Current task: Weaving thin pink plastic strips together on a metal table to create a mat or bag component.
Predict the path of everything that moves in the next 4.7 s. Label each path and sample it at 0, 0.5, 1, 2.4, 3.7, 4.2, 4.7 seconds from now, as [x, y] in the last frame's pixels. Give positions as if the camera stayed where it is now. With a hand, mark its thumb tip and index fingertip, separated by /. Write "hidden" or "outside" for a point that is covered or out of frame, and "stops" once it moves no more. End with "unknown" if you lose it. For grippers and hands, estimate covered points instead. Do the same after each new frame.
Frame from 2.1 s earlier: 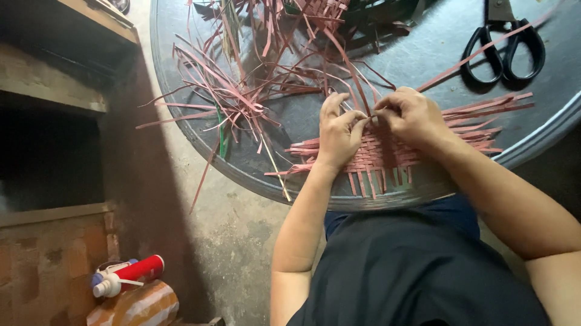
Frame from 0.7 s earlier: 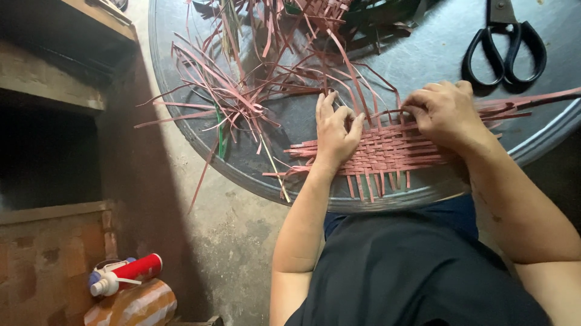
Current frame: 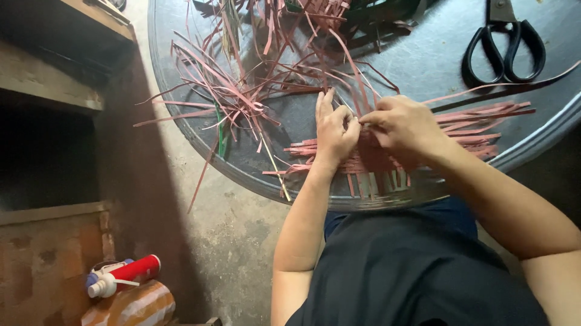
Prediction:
long pink plastic strip: [472, 91] [467, 92] [463, 93] [462, 95] stops

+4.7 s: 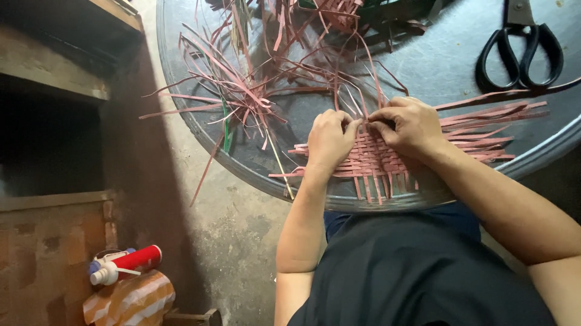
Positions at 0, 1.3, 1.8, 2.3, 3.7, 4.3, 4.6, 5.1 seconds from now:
pink woven mat: [383, 155] [381, 155] [392, 146] stops
long pink plastic strip: [472, 100] [445, 101] [425, 107] [419, 111] [406, 116] stops
left hand: [358, 123]/[351, 126] [323, 133]/[318, 116] [387, 152]/[369, 122] [386, 153]/[363, 120] [384, 154]/[365, 124] stops
right hand: [372, 122]/[371, 119] [384, 127]/[376, 100] [425, 102]/[419, 88] [394, 141]/[403, 112] [389, 145]/[404, 113] [390, 144]/[404, 116] [389, 145]/[404, 115] [388, 145]/[405, 120]

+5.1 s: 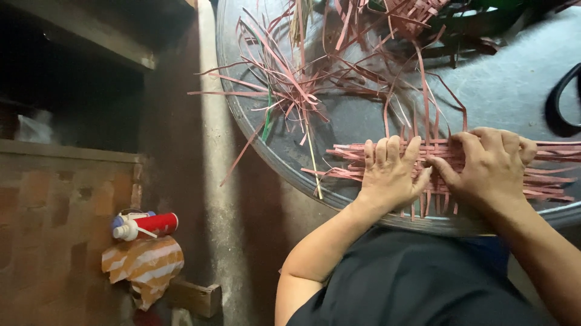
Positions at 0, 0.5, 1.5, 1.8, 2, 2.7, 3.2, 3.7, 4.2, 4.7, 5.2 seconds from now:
pink woven mat: [432, 167] [432, 167] [428, 168] [424, 168] [422, 167] [423, 167] [422, 167] [422, 168] [424, 169] [424, 170] [414, 171]
long pink plastic strip: [458, 140] [459, 141] [467, 141] [466, 142] [465, 140] [466, 140] [465, 140] [466, 141] [465, 141] [471, 138] [471, 138]
left hand: [425, 170]/[415, 138] [427, 169]/[415, 139] [444, 194]/[416, 159] [392, 163]/[382, 143] [392, 168]/[383, 142] [383, 179]/[380, 142] [396, 188]/[387, 143] [400, 188]/[393, 143] [420, 183]/[407, 150] [414, 185]/[400, 150] [381, 131]/[383, 126]
right hand: [432, 162]/[456, 140] [431, 162]/[457, 141] [442, 158]/[459, 141] [442, 158]/[456, 144] [440, 159]/[456, 143] [438, 161]/[455, 144] [436, 162]/[454, 144] [436, 163]/[454, 144] [441, 160]/[454, 145] [399, 147]/[399, 141] [398, 145]/[396, 141]

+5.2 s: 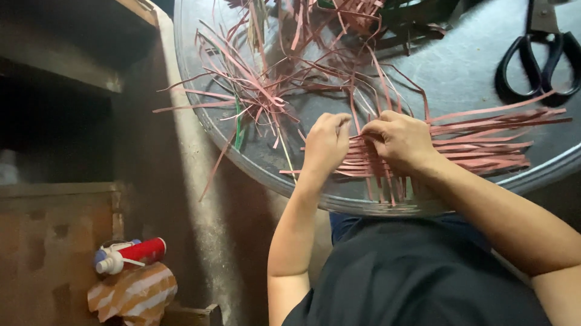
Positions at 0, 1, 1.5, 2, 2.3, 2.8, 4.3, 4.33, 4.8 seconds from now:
left hand: [349, 123]/[351, 119] [354, 102]/[353, 102] [363, 105]/[352, 87] [327, 104]/[333, 92] [325, 101]/[334, 94] [347, 92]/[344, 83] [316, 118]/[346, 122] [317, 119]/[347, 124] [332, 128]/[359, 134]

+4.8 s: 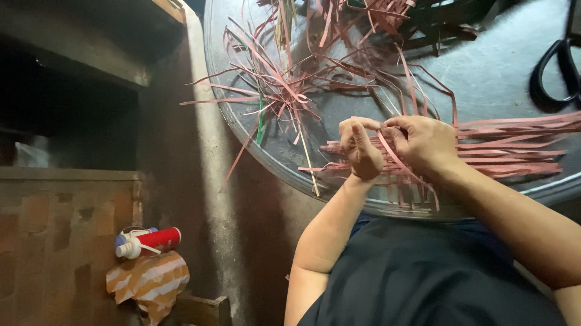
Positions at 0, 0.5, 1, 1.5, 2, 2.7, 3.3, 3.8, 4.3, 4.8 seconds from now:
pink woven mat: [407, 159] [409, 159] [407, 160] [407, 160] [410, 161] [415, 161] [416, 158] [423, 152] stops
left hand: [353, 125]/[379, 132] [383, 122]/[387, 121] [374, 134]/[373, 129] [371, 130]/[378, 132] [363, 135]/[365, 133] [352, 134]/[355, 132] [375, 160]/[384, 136] [411, 152]/[404, 128] [406, 151]/[403, 120] [406, 149]/[401, 122]
right hand: [389, 129]/[387, 125] [391, 134]/[389, 127] [385, 140]/[388, 129] [377, 145]/[386, 132] [380, 147]/[387, 129] [380, 148]/[388, 128] [394, 141]/[395, 121] [418, 154]/[424, 120] [416, 153]/[419, 120] [417, 144]/[418, 121]

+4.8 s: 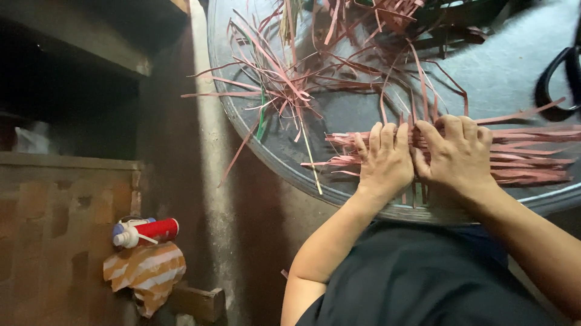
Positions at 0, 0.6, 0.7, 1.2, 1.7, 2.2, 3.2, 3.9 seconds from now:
pink woven mat: [420, 155] [422, 157] [423, 157] [425, 159] [425, 159] [425, 161] [404, 142] [408, 141]
long pink plastic strip: [460, 123] [463, 126] [464, 126] [467, 129] [467, 128] [467, 131] [436, 118] [443, 116]
left hand: [407, 151]/[403, 124] [406, 150]/[404, 128] [405, 150]/[404, 129] [405, 151]/[405, 133] [406, 152]/[406, 135] [405, 153]/[405, 137] [377, 136]/[379, 119] [387, 164]/[398, 144]
right hand: [418, 146]/[421, 123] [420, 146]/[422, 128] [419, 145]/[423, 130] [422, 143]/[427, 137] [420, 145]/[425, 137] [421, 143]/[426, 140] [407, 176]/[401, 127] [430, 172]/[418, 140]

